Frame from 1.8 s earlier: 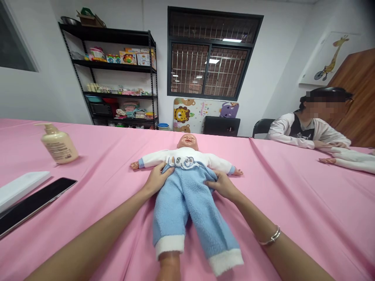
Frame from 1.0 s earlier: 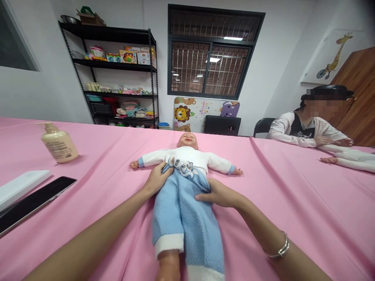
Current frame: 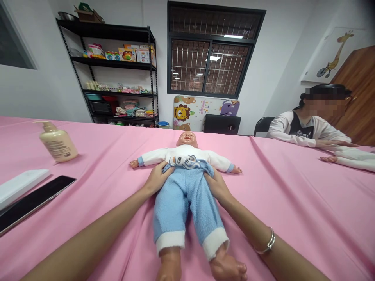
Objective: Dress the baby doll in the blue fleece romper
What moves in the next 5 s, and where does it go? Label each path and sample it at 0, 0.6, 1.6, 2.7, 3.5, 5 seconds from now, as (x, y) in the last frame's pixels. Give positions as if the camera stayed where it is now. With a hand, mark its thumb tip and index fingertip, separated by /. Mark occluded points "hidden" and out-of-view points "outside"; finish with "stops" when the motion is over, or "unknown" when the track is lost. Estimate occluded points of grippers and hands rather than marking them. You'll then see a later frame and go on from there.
baby doll: (186, 176) (187, 175) (188, 174) (192, 173) (195, 176) (194, 180)
blue fleece romper: (187, 190) (188, 187) (188, 193) (193, 190) (197, 199) (198, 201)
left hand: (174, 167)/(176, 164) (171, 170)/(171, 173) (170, 163)/(172, 162) (174, 179)/(178, 165) (168, 169)/(171, 161) (166, 163)/(168, 164)
right hand: (202, 171)/(199, 167) (208, 171)/(205, 168) (216, 168)/(214, 168) (210, 166)/(207, 166) (222, 164)/(222, 163) (223, 163)/(221, 162)

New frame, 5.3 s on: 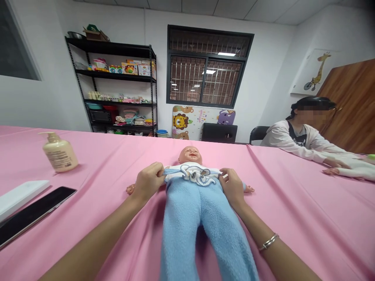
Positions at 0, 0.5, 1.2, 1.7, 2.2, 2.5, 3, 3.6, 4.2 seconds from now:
baby doll: (196, 189) (196, 189) (195, 189) (190, 192) (193, 189) (188, 192) (189, 191) (191, 190) (191, 194)
left hand: (160, 175)/(156, 179) (172, 179)/(171, 176) (169, 179)/(172, 169) unknown
right hand: (221, 176)/(219, 174) (216, 176)/(217, 181) (222, 173)/(222, 175) (159, 162)/(155, 153) (144, 167)/(140, 162) (162, 157)/(164, 160) (165, 151)/(166, 150) (200, 146)/(202, 146) (211, 183)/(210, 183)

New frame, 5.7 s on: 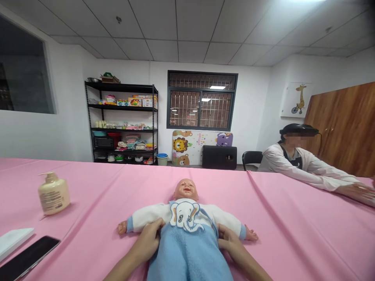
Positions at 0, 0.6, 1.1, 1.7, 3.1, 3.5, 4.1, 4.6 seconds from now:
baby doll: (187, 237) (188, 229) (188, 229) (193, 242) (187, 237) (188, 235) stops
blue fleece romper: (188, 253) (189, 240) (189, 240) (196, 274) (188, 256) (190, 259) (191, 259) (194, 264)
left hand: (163, 236)/(166, 234) (164, 233)/(168, 233) (165, 232)/(171, 231) (166, 233)/(171, 230) (159, 239)/(166, 235) (146, 213)/(151, 211) (211, 223)/(210, 217) (217, 218)/(222, 215)

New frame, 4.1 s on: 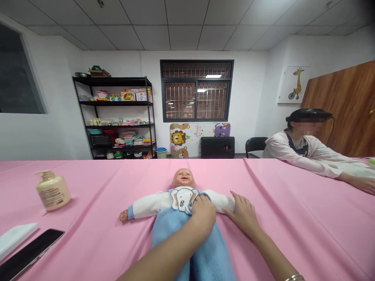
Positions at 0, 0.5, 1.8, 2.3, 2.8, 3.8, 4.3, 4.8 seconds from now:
blue fleece romper: (189, 240) (190, 244) (192, 243) (183, 240) (191, 241) (185, 249) (187, 243) (186, 241)
left hand: (207, 208)/(207, 202) (212, 202)/(216, 199) (211, 211)/(208, 208) (219, 220)/(217, 207) (185, 178)/(184, 180) (163, 205)/(165, 213) (164, 204)/(163, 212) (162, 203)/(158, 213)
right hand: (225, 206)/(230, 194) (232, 195)/(247, 182) (216, 200)/(219, 212) unknown

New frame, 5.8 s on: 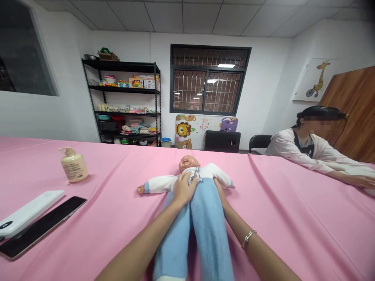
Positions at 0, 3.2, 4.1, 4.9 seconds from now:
baby doll: (196, 194) (194, 194) (187, 197) (189, 199)
blue fleece romper: (196, 213) (197, 212) (188, 211) (190, 214)
left hand: (196, 177)/(194, 172) (184, 180)/(187, 179) (164, 182)/(167, 173) (168, 193)/(174, 186)

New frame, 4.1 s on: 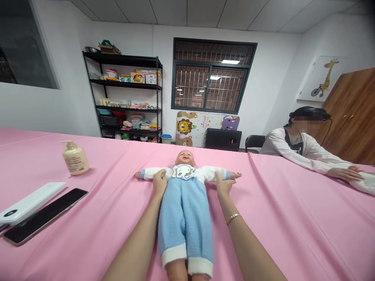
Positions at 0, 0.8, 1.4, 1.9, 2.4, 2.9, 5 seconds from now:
left hand: (163, 178)/(167, 170) (167, 189)/(173, 182) (170, 187)/(172, 185) (170, 186)/(171, 185) (170, 185)/(171, 185) (169, 186)/(169, 186) (170, 180)/(170, 176)
right hand: (217, 172)/(229, 173) (209, 187)/(212, 194) (210, 188)/(211, 189) (213, 188)/(213, 184) (213, 188)/(211, 186) (216, 189)/(215, 187) (245, 239)/(242, 237)

